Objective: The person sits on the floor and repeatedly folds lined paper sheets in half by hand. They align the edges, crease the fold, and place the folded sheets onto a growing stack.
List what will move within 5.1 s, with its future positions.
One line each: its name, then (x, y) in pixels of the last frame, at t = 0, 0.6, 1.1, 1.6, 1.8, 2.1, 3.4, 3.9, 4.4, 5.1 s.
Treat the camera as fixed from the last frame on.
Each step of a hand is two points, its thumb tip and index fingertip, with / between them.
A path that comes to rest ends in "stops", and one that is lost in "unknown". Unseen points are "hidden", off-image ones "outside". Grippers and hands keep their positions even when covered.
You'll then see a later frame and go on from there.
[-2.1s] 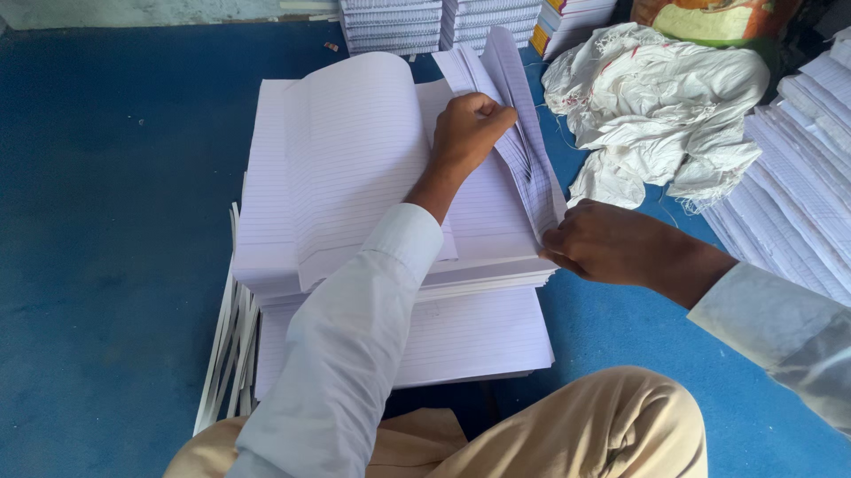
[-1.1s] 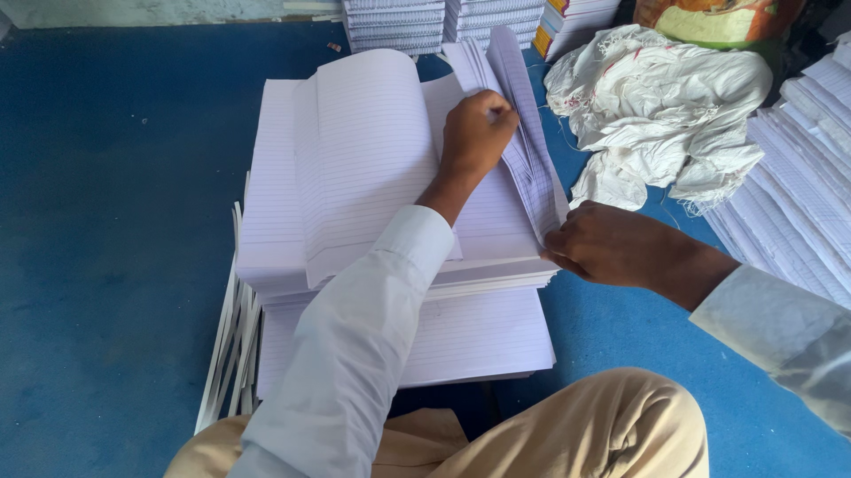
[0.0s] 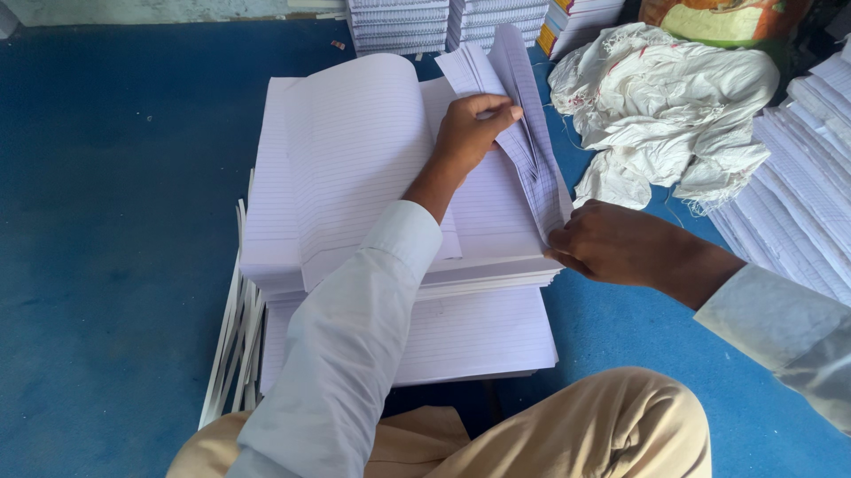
left hand: (520, 112)/(516, 106) (521, 125)/(506, 108) (515, 107)/(505, 88) (528, 104)/(503, 87) (525, 106)/(503, 93) (527, 105)/(506, 89) (529, 107)/(504, 88) (513, 113)/(506, 70) (537, 111)/(511, 91) (532, 111)/(511, 89)

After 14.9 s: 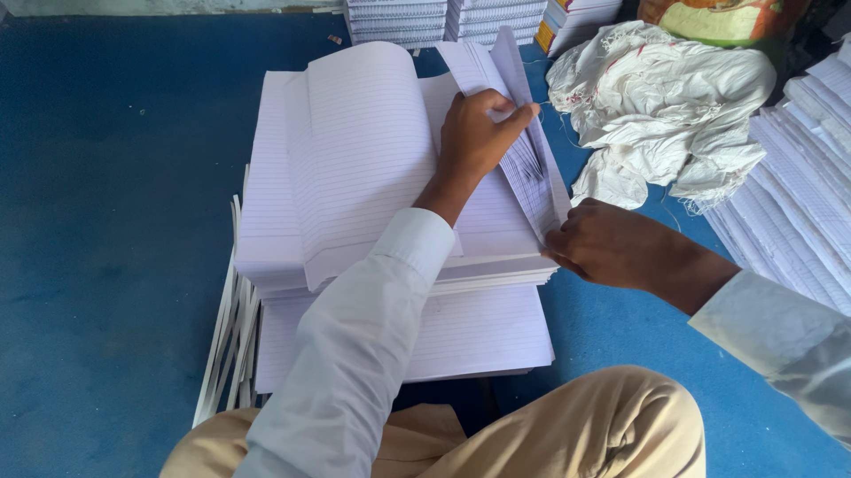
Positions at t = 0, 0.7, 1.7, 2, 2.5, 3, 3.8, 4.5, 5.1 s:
left hand: (534, 113)/(506, 116) (532, 119)/(510, 113) (535, 120)/(509, 107) (533, 122)/(510, 106) (531, 122)/(509, 105) (528, 116)/(514, 104) (538, 124)/(514, 106) (526, 127)/(509, 96) (524, 117)/(512, 110)
right hand: (548, 256)/(570, 251) (547, 257)/(569, 251) (547, 256)/(571, 250) (547, 256)/(569, 251) (548, 256)/(569, 251) (550, 257)/(573, 250) (551, 256)/(571, 249) (552, 257)/(572, 250) (567, 193)/(592, 215)

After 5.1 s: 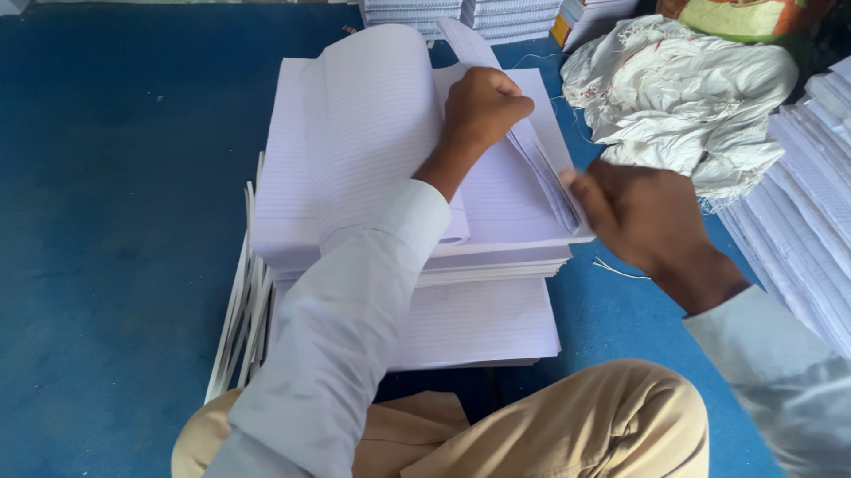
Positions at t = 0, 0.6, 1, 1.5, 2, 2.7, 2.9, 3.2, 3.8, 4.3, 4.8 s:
bunch of lined paper sheets: (521, 135) (430, 133) (388, 139) (385, 157) (380, 127) stops
left hand: (529, 104)/(516, 98) (405, 83)/(405, 55) (348, 104)/(351, 74) (462, 57)/(470, 47) (565, 126)/(567, 119) (551, 141)/(547, 140) stops
right hand: (568, 179)/(593, 202) (501, 183)/(490, 170) (455, 199)/(457, 167) (403, 223)/(430, 165) (410, 236)/(429, 190) (583, 216)/(591, 225) (581, 216)/(593, 219) (581, 212)/(597, 203) (581, 219)/(596, 223) (584, 212)/(596, 212) (588, 214)/(592, 247)

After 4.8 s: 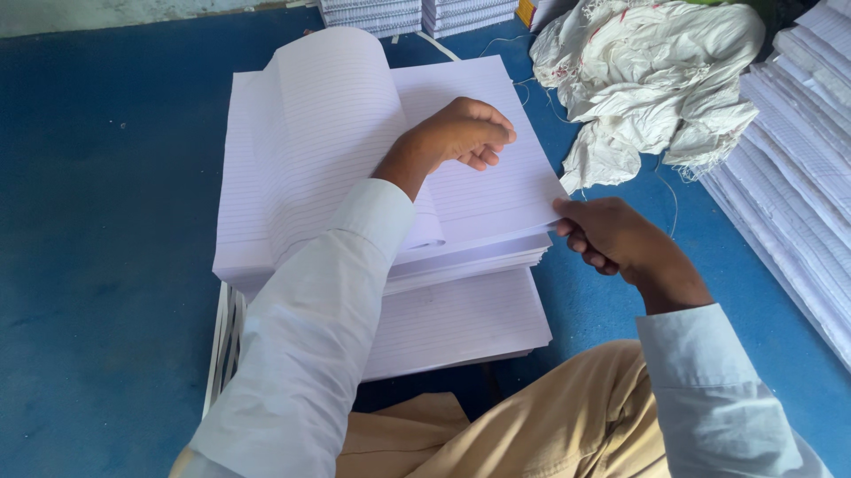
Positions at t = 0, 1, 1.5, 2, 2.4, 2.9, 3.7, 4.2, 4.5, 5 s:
bunch of lined paper sheets: (497, 179) (510, 141) (507, 132) (502, 127) stops
left hand: (512, 133)/(509, 133) (468, 60)/(465, 82) (449, 56)/(447, 81) (438, 62)/(450, 82) (449, 76)/(460, 90) (480, 79)/(476, 95) (478, 106)/(433, 50) (485, 83)/(483, 93) (486, 88)/(488, 93) (483, 96)/(480, 99)
right hand: (559, 203)/(566, 236) (519, 215)/(540, 223) (522, 232)/(535, 232) (534, 241)/(534, 236) stops

